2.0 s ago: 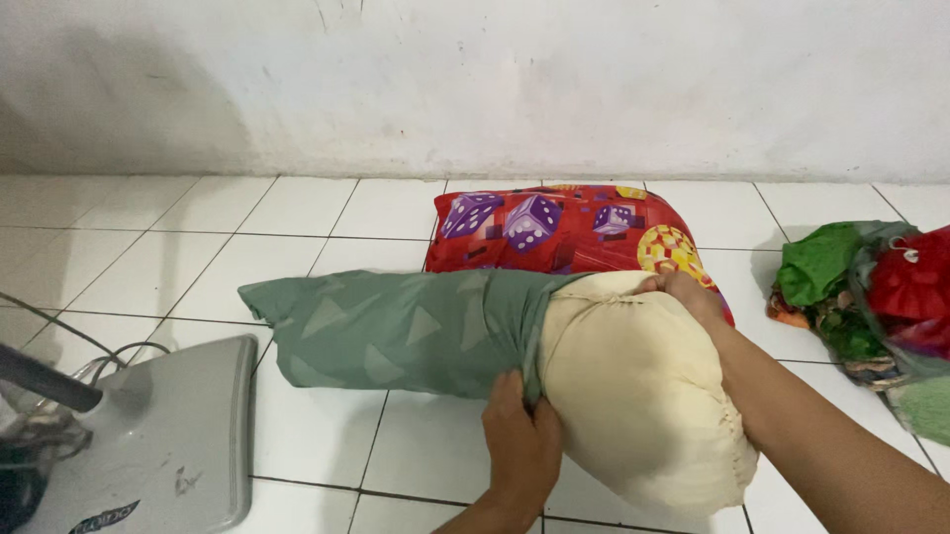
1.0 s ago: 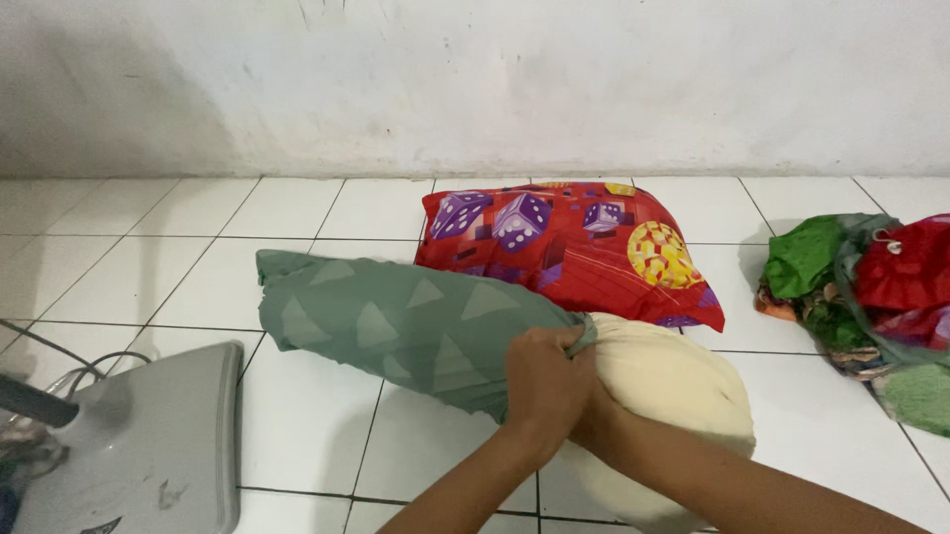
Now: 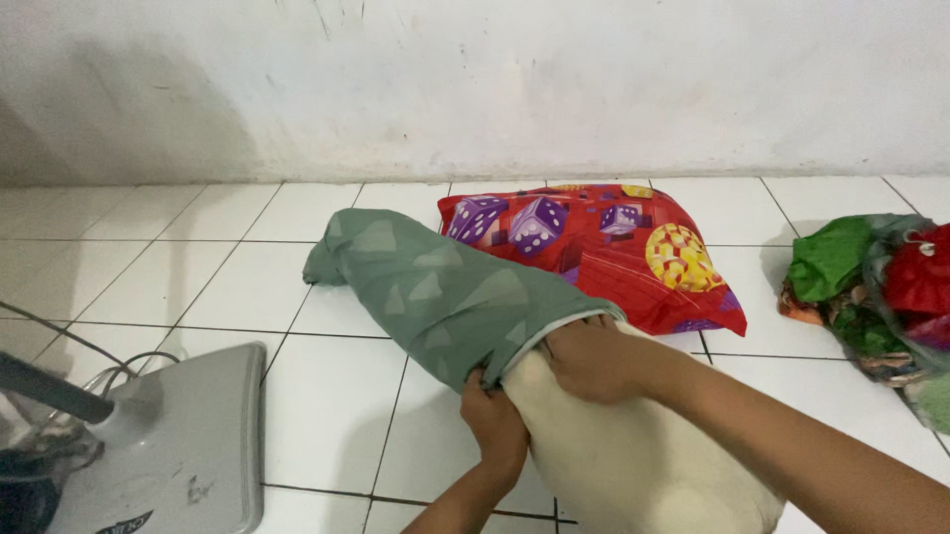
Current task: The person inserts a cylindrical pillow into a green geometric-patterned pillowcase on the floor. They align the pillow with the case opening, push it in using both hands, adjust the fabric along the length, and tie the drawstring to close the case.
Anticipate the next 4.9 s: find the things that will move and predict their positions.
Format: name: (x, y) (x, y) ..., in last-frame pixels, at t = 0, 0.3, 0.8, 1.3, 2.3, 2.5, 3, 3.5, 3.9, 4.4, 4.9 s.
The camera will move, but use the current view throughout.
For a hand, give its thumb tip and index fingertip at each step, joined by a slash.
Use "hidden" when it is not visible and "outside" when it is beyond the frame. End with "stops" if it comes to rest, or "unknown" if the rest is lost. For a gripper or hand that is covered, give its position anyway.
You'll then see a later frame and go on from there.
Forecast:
cream cylindrical bolster pillow: (623, 438) (660, 397) (694, 352) (661, 459) (686, 356) (708, 363) (682, 316) (640, 380) (618, 385) (678, 345) (677, 413)
green triangle-patterned drawstring pillowcase: (453, 301) (467, 280) (478, 304) (453, 340) (435, 311) (445, 312) (433, 323) (417, 320) (419, 295) (452, 321) (441, 339)
left hand: (490, 382)/(493, 361) (508, 342)/(508, 322) (647, 385)/(645, 379) (584, 406)/(583, 378) (546, 300)/(559, 311) (606, 293)/(587, 302) (621, 307)/(607, 309) (548, 351)/(531, 339) (501, 308)/(492, 299) (609, 357)/(598, 347) (607, 347)/(599, 340)
right hand: (559, 371)/(563, 332) (556, 418)/(540, 359) (561, 365)/(582, 340) (522, 349)/(526, 321) (612, 364)/(598, 307) (605, 357)/(601, 329) (551, 324)/(546, 302) (532, 329)/(520, 300) (581, 424)/(586, 331) (553, 364)/(550, 347) (568, 356)/(563, 344)

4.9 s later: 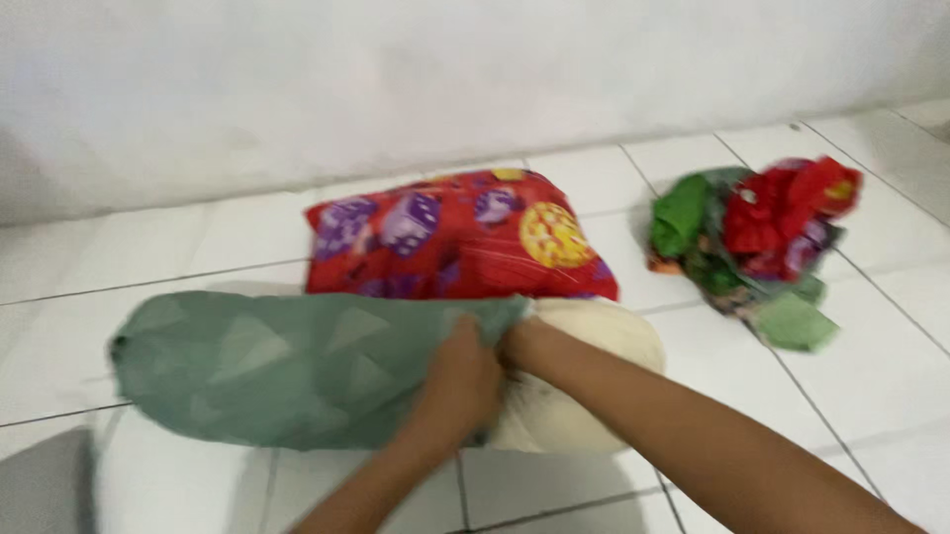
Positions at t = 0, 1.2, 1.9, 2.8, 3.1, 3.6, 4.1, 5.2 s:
cream cylindrical bolster pillow: (572, 389) (566, 309) (519, 395) (492, 404) (479, 406) (448, 415) (437, 364) (502, 341)
green triangle-patterned drawstring pillowcase: (312, 371) (290, 357) (285, 359) (304, 359) (286, 353) (288, 344) (291, 341) (305, 358)
left hand: (490, 343)/(483, 336) (502, 292)/(489, 287) (413, 383)/(409, 358) (457, 459)/(426, 460) (408, 446)/(422, 444) (394, 431)/(430, 434) (430, 424)/(470, 456) (457, 297)/(429, 290)
right hand: (462, 351)/(457, 339) (484, 368)/(468, 349) (443, 373)/(434, 359) (401, 320)/(402, 323) (392, 331)/(394, 318) (471, 503)/(407, 337) (458, 397)/(422, 323) (519, 418)/(496, 396)

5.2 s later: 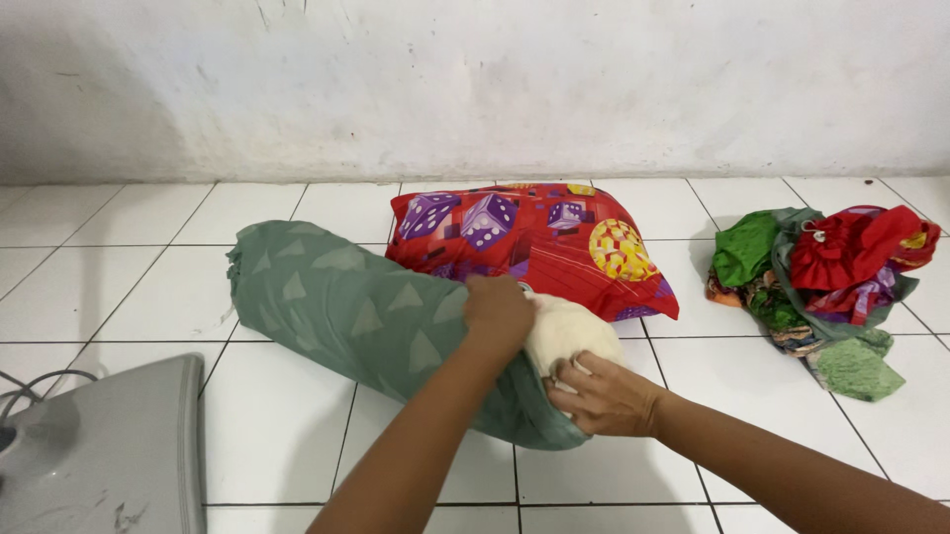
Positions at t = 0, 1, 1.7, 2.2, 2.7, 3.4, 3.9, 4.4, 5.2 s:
cream cylindrical bolster pillow: (567, 338) (589, 319) (610, 412) hidden hidden hidden hidden hidden hidden
green triangle-patterned drawstring pillowcase: (389, 326) (360, 342) (374, 345) (376, 362) (387, 354) (371, 375) (384, 385) (396, 371) (395, 369)
left hand: (529, 294)/(503, 285) (587, 361)/(581, 372) (598, 328)/(587, 339) (665, 356)/(674, 339) (633, 352)/(618, 343) (599, 388)/(626, 343) (639, 320)/(612, 325) (618, 321)/(612, 318) (686, 304)/(671, 314)
right hand: (575, 410)/(557, 386) (607, 393)/(603, 390) (582, 392)/(575, 334) (585, 371)/(573, 346) (608, 366)/(587, 347) (634, 376)/(625, 364) (653, 389)/(642, 399) (613, 362)/(601, 365) (596, 359)/(601, 361)

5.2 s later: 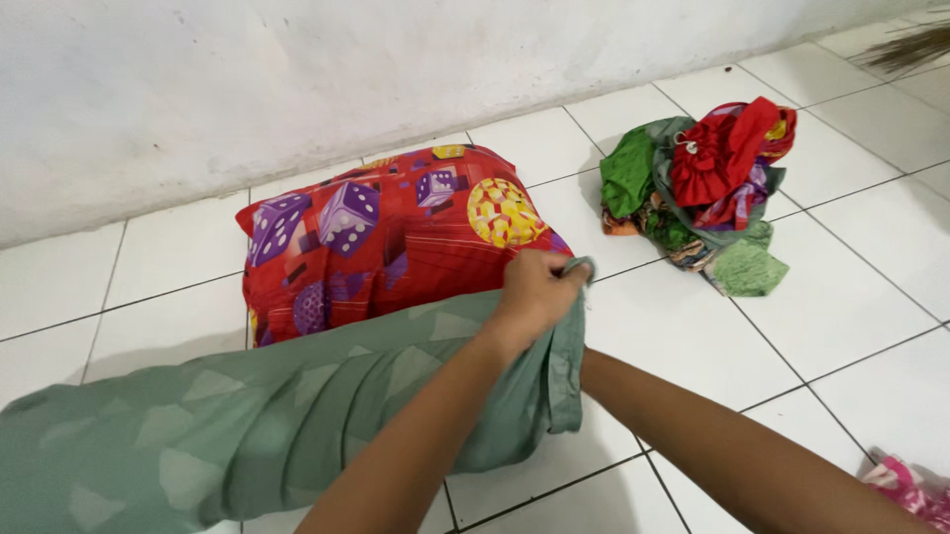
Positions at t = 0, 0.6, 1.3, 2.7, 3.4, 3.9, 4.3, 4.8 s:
green triangle-patterned drawstring pillowcase: (282, 427) (253, 436) (258, 341) (175, 219) (271, 230) (264, 221) (276, 238) (153, 285)
left hand: (587, 271)/(575, 283) (538, 277)/(539, 289) (431, 228)/(333, 58) unknown
right hand: (518, 334)/(524, 335) (530, 346)/(512, 352) (426, 56)/(414, 48) outside outside outside outside unknown

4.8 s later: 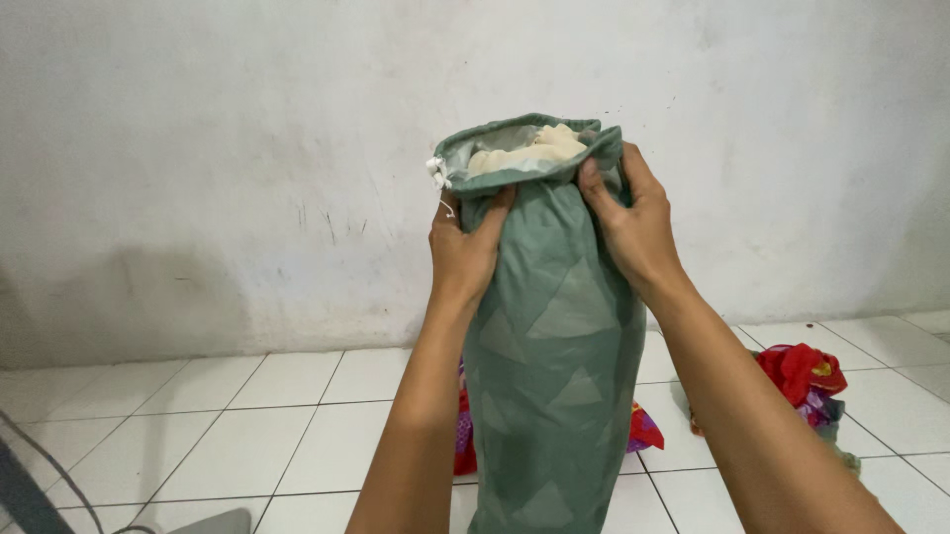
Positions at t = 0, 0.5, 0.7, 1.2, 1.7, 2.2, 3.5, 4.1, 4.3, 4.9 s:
green triangle-patterned drawstring pillowcase: (549, 349) (551, 354) (549, 352) (553, 366) (555, 370) (553, 364) (553, 369) (571, 371) (562, 372) (562, 375)
left hand: (506, 188)/(479, 173) (507, 178)/(488, 182) (494, 182)/(487, 181) (522, 186)/(498, 164) (539, 177)/(472, 133) (519, 190)/(507, 155) (509, 207)/(500, 158) (548, 184)/(533, 162) (544, 196)/(529, 180) (550, 189)/(535, 185)
right hand: (583, 161)/(585, 146) (583, 141)/(561, 133) (607, 121)/(587, 138) (487, 184)/(506, 135) (511, 146)/(510, 134) (531, 115)/(532, 108) (534, 185)/(536, 189) (586, 71)/(565, 107) (612, 35)/(588, 78) (609, 45)/(585, 90)

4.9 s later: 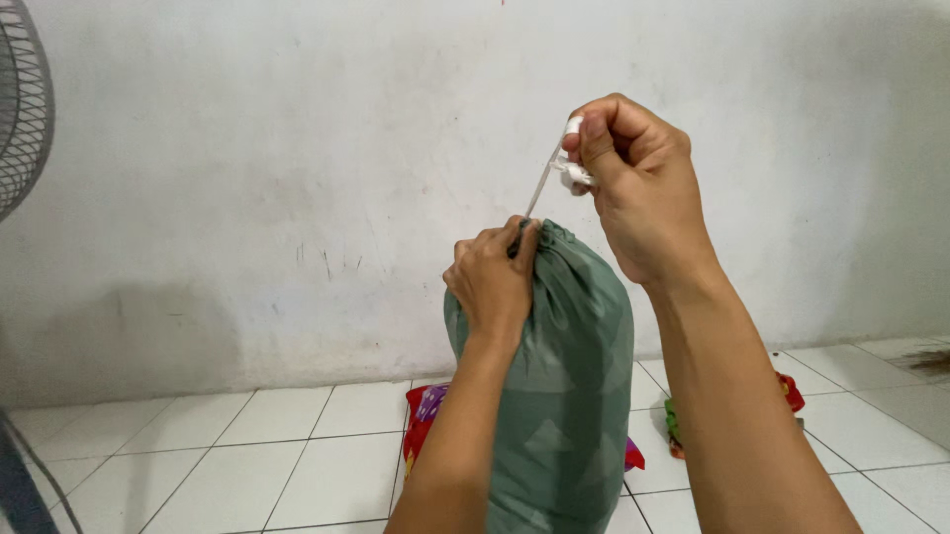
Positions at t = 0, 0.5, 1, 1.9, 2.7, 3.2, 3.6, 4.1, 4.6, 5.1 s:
left hand: (535, 226)/(522, 223) (509, 233)/(504, 235) (502, 240)/(514, 214) (512, 237)/(520, 221) (508, 238)/(513, 218) (505, 235)/(506, 219) (523, 231)/(524, 208) (535, 227)/(526, 272) (515, 262)/(482, 245) (532, 303)/(493, 277)
right hand: (580, 114)/(563, 147) (550, 203)/(540, 192) (565, 216)/(561, 204) (544, 219)/(554, 220) (510, 234)/(534, 250) (510, 255)/(530, 249) (532, 219)/(553, 221) (542, 219)/(548, 250) (545, 267)/(579, 230) (584, 229)/(584, 214)

